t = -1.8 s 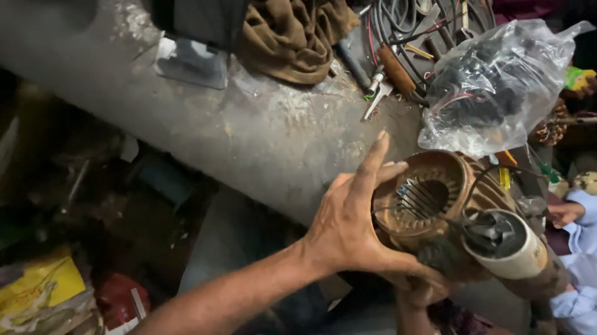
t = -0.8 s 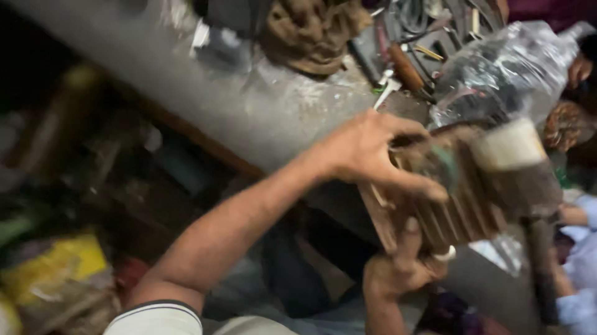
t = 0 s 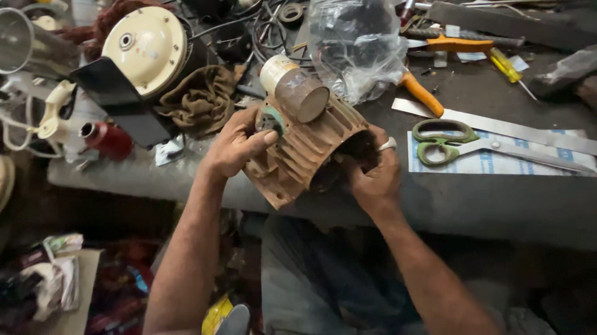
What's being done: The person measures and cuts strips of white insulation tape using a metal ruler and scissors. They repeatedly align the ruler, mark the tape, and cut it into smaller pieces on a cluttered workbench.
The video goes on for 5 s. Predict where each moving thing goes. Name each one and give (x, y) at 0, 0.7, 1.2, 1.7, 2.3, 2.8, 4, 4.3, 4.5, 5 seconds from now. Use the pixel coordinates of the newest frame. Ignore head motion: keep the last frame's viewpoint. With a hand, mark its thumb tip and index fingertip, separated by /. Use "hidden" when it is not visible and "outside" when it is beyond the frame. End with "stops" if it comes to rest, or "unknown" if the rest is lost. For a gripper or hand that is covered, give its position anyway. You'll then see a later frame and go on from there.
rusty ribbed motor housing with capacitor: (308, 144) (303, 139) (306, 137) (302, 139) (280, 150) (245, 139) (247, 145) (228, 140) (242, 126) (209, 137)
left hand: (273, 137)/(283, 117) (268, 146)/(278, 121) (271, 148)/(282, 119) (259, 149)/(239, 87) (301, 190)/(215, 105) (238, 183)/(207, 127) (210, 167)/(173, 135) (202, 167)/(184, 137) (241, 168)/(186, 129) (235, 170)/(170, 159)
right hand: (339, 156)/(357, 127) (336, 153)/(357, 126) (338, 155)/(353, 130) (375, 170)/(376, 139) (370, 191)/(371, 182) (353, 204)/(353, 201) (352, 213)/(356, 207) (347, 211)/(351, 204) (342, 214)/(346, 208) (391, 197)/(395, 190)

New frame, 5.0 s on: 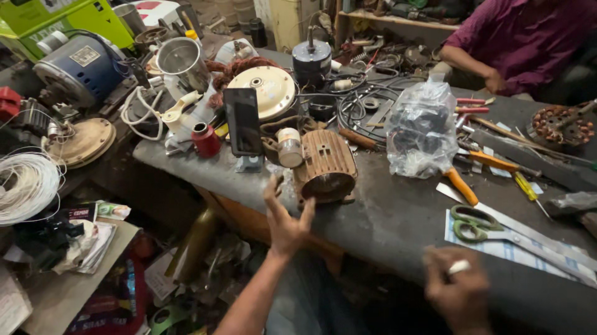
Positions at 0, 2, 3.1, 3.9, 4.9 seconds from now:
round cream fan motor cover: (266, 91) (266, 91) (266, 91) (266, 91) (257, 74)
left hand: (312, 200)/(274, 176) (273, 201)/(279, 195) (297, 174)/(292, 159) (337, 167)/(322, 153) (227, 7)/(218, 6)

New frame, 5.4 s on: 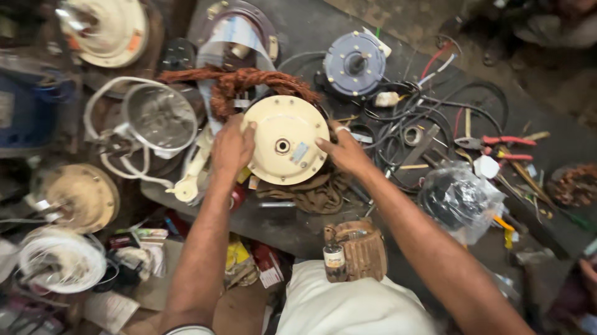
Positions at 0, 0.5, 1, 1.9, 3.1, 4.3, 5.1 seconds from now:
round cream fan motor cover: (285, 140) (295, 145) (433, 216) (342, 151) (290, 158) stops
green-handled scissors: hidden hidden hidden hidden (449, 271) (460, 221) (460, 221)
white insulation strip with blue stripes: (502, 284) (502, 284) (502, 284) (502, 284) (502, 284) (466, 302) (439, 304)
small carbon brush with spring: hidden hidden hidden hidden (482, 286) (471, 325) (472, 304)
left hand: (250, 125)/(240, 116) (259, 113)/(251, 106) (315, 183)/(319, 176) (263, 129)/(264, 126) (441, 285)/(445, 272) (434, 297)/(438, 289) (411, 289)/(411, 284)
right hand: (318, 140)/(327, 118) (338, 131)/(340, 119) (456, 195)/(452, 194) (380, 131)/(371, 133) (475, 285)/(479, 282) (468, 323)/(469, 325) (476, 301)/(480, 300)

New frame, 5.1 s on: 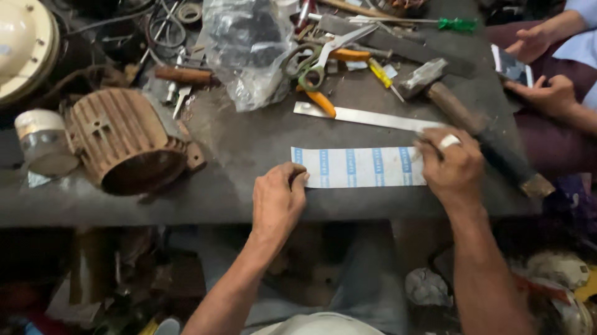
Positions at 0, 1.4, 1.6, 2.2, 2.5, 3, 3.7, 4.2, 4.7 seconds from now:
steel ruler: (378, 119) (341, 153) (353, 182) (350, 162) (353, 164) (361, 177) (355, 185) (350, 179) (344, 177)
white insulation strip with blue stripes: (359, 167) (318, 166) stops
small carbon brush with spring: (419, 149) (310, 161) (326, 188) (333, 184) (336, 183) (342, 180) (358, 165) (348, 162) (348, 167)
left hand: (304, 170)/(303, 166) (295, 218)/(295, 191) (297, 204)/(291, 188) (327, 219)/(296, 185) (319, 211)/(291, 184) (302, 214)/(291, 186) (294, 216)/(288, 187) (293, 214)/(289, 188) (292, 211)/(287, 186)
right hand: (418, 138)/(421, 131) (329, 162)/(308, 151) (344, 190)/(322, 178) (357, 158)/(333, 150) (370, 169)/(345, 161) (357, 181)/(335, 178) (360, 170)/(355, 172) (350, 166)/(344, 155) (353, 162)/(348, 159)

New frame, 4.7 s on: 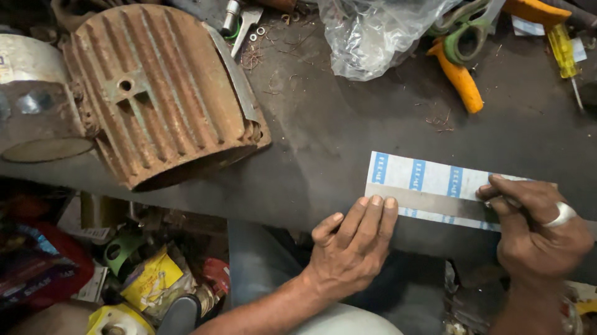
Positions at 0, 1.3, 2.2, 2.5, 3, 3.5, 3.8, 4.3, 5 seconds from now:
steel ruler: (478, 210) (488, 226) (489, 224) (488, 224) (485, 223) (487, 222) (488, 224) (488, 225) (421, 243)
small carbon brush with spring: (490, 198) (494, 207) (464, 209) (463, 212) (459, 212) (458, 212) (460, 214) (497, 205) (445, 308)
left hand: (383, 233)/(391, 204) (374, 245)/(388, 211) (375, 246)/(387, 211) (378, 243)/(387, 210) (386, 240)/(386, 209) (388, 241)/(386, 209) (383, 240)/(387, 209) (379, 242)/(386, 208) (424, 246)/(399, 176)
right hand: (499, 192)/(496, 187) (496, 204)/(497, 197) (446, 205)/(446, 193) (441, 208)/(440, 197) (437, 207)/(435, 194) (437, 206)/(435, 192) (437, 205)/(437, 193) (476, 191)/(480, 184) (433, 311)/(433, 299)

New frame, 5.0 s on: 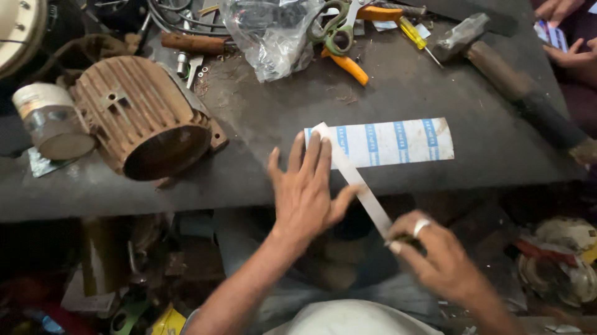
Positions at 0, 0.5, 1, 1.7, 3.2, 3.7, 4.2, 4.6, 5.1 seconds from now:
steel ruler: (362, 191) (360, 218) (358, 203) (356, 198) (367, 206) (436, 197) (462, 146) (450, 143) (445, 164)
small carbon brush with spring: (401, 240) (382, 241) (375, 142) (375, 143) hidden hidden hidden hidden hidden
left hand: (362, 189)/(325, 144) (361, 196)/(351, 139) (359, 187)/(350, 131) (358, 185)/(349, 128) (367, 191)/(351, 126) (370, 185)/(367, 150) (383, 188)/(393, 153) (370, 176)/(382, 147) (386, 188)/(372, 142)
right hand: (394, 246)/(391, 237) (377, 243)/(374, 233) (371, 142)/(368, 131) (368, 141)/(365, 133) (369, 237)/(367, 229) (478, 239)/(474, 231) (499, 161)/(498, 150) (487, 146)/(493, 149) (498, 212)/(498, 202)

